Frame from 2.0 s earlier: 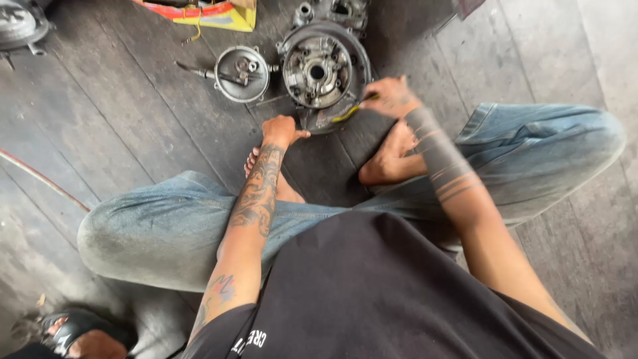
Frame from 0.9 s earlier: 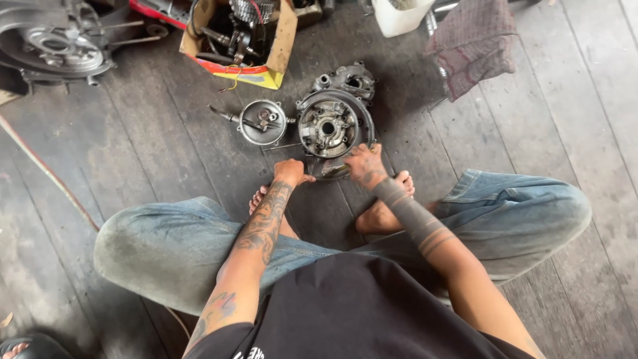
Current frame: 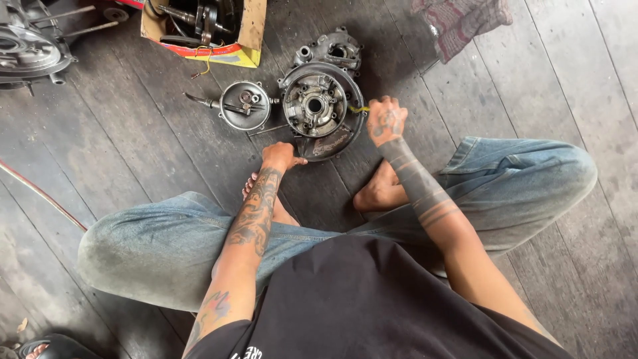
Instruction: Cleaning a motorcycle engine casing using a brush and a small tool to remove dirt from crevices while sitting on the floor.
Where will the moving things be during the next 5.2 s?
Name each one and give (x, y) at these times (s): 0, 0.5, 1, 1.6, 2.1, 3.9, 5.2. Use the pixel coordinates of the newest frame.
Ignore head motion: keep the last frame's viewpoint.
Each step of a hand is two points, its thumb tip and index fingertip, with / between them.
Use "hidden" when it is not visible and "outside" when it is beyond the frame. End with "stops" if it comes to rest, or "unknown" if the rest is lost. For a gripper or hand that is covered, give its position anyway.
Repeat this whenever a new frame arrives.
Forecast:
yellow-handled cleaning brush: (367, 109) (350, 85) (349, 82) (318, 75) (325, 65) (361, 94) (361, 101)
left hand: (305, 161)/(290, 156) (306, 165)/(290, 137) (305, 167)/(284, 122) (306, 167)/(286, 121) (306, 166)/(285, 120) (307, 166)/(287, 121) (304, 163)/(283, 116)
right hand: (375, 110)/(373, 107) (360, 105)/(356, 91) (360, 94)/(361, 82) (327, 80)/(324, 75) (337, 69)/(333, 69) (367, 97)/(370, 96) (371, 90)/(370, 92)

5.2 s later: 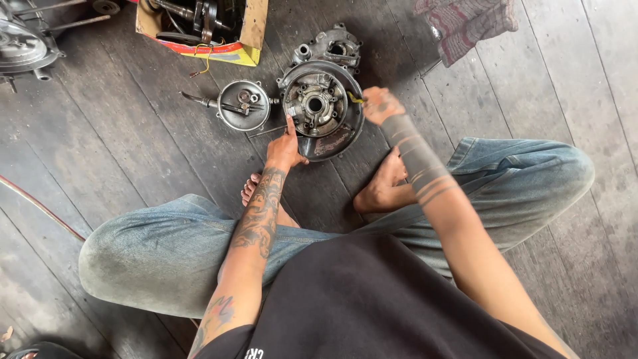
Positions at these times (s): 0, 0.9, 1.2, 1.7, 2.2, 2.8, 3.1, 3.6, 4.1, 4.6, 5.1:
yellow-handled cleaning brush: (363, 101) (357, 103) (358, 100) (355, 98) (361, 99) (356, 104) (362, 105) (357, 105) (359, 108) (367, 126) (326, 156)
left hand: (307, 163)/(286, 115) (306, 163)/(286, 115) (308, 160)/(288, 114) (308, 161)/(288, 115) (308, 163)/(288, 116) (309, 164)/(289, 118) (308, 165)/(288, 117) (308, 164)/(288, 118) (308, 165)/(288, 119) (307, 166)/(286, 120) (295, 157)/(286, 119)
right hand: (372, 89)/(372, 92) (357, 104)/(363, 101) (361, 110)/(364, 102) (358, 102)/(359, 96) (362, 106)/(363, 105) (358, 103)/(360, 105) (361, 108)/(367, 109) (360, 115)/(363, 113) (358, 118)/(366, 118) (354, 135)/(358, 137) (313, 155)/(314, 159)

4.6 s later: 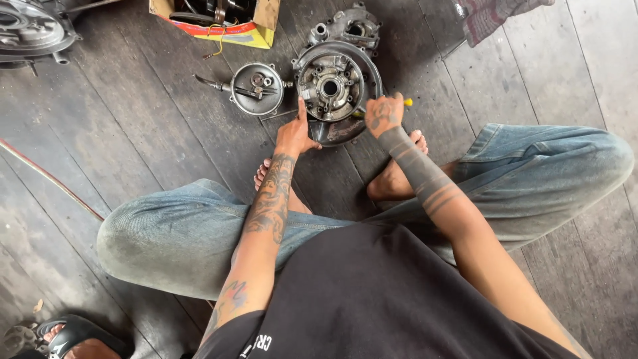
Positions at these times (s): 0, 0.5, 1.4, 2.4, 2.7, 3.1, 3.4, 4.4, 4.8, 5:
yellow-handled cleaning brush: (384, 107) (340, 138) (348, 137) (342, 144) (349, 134) (345, 142) (347, 140) (348, 132) stops
left hand: (320, 148)/(299, 100) (308, 139)/(299, 100) (318, 144)/(302, 99) (308, 142)/(301, 101) (311, 142)/(302, 100) (307, 141)/(300, 103) (308, 143)/(299, 105) (315, 145)/(304, 105) stops
right hand: (369, 116)/(373, 118) (326, 137)/(328, 141) (336, 134)/(340, 131) (330, 135)/(335, 137) (334, 130)/(333, 125) (330, 129)/(329, 125) (330, 126)/(330, 125) (336, 128)/(336, 124) stops

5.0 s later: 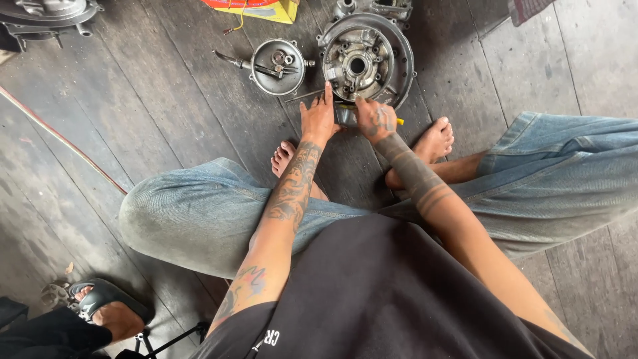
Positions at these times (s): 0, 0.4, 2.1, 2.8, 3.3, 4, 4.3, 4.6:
yellow-handled cleaning brush: (372, 114) (369, 114) (398, 97) (454, 107) (437, 101) (468, 84) (446, 90) (432, 92)
right hand: (358, 109)/(360, 106) (355, 107)/(358, 109) (382, 105)/(384, 111) (433, 115)/(436, 118) (423, 106)/(426, 106) (444, 88)/(449, 90) (430, 92)/(435, 94) (423, 88)/(428, 88)

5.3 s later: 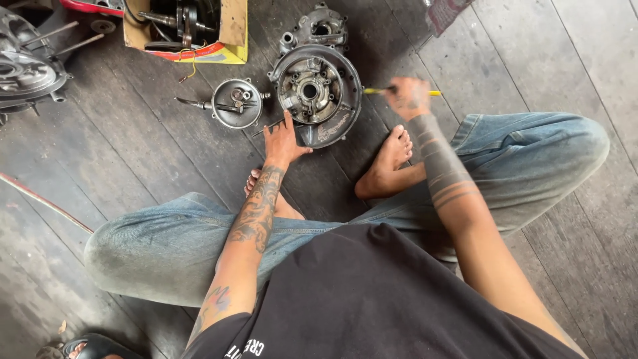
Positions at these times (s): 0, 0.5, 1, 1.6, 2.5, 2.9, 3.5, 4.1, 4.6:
yellow-handled cleaning brush: (402, 92) (397, 87) (401, 86) (404, 86) (393, 83) (399, 89) (388, 90) (386, 84) (378, 116)
right hand: (387, 94)/(394, 95) (383, 87)/(388, 89) (384, 87)/(390, 89) (386, 89)/(393, 91) (380, 83)/(386, 86) (386, 90)/(391, 92) (374, 89)/(382, 90) (384, 87)/(388, 89) (369, 102)/(376, 109)

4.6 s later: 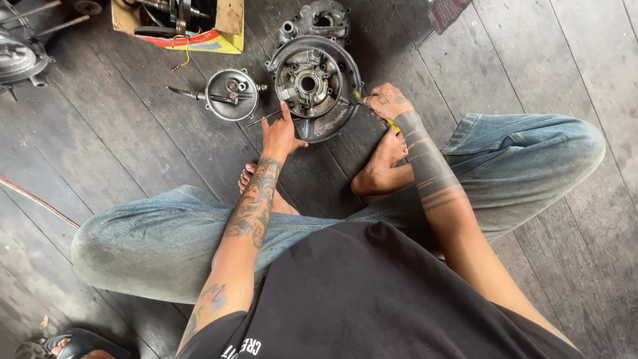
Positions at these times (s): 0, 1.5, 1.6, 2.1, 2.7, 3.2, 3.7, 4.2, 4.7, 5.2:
yellow-handled cleaning brush: (377, 112) (346, 58) (344, 52) (340, 42) (337, 44) (339, 48) (340, 47) (325, 39) (327, 40) (312, 43)
right hand: (369, 97)/(376, 104) (354, 58)/(355, 59) (352, 57)/(353, 57) (349, 46)/(352, 47) (347, 48)/(348, 47) (347, 53)/(351, 53) (346, 53)/(350, 52) (335, 46)/(337, 42) (339, 46)/(341, 46) (323, 47)/(327, 46)

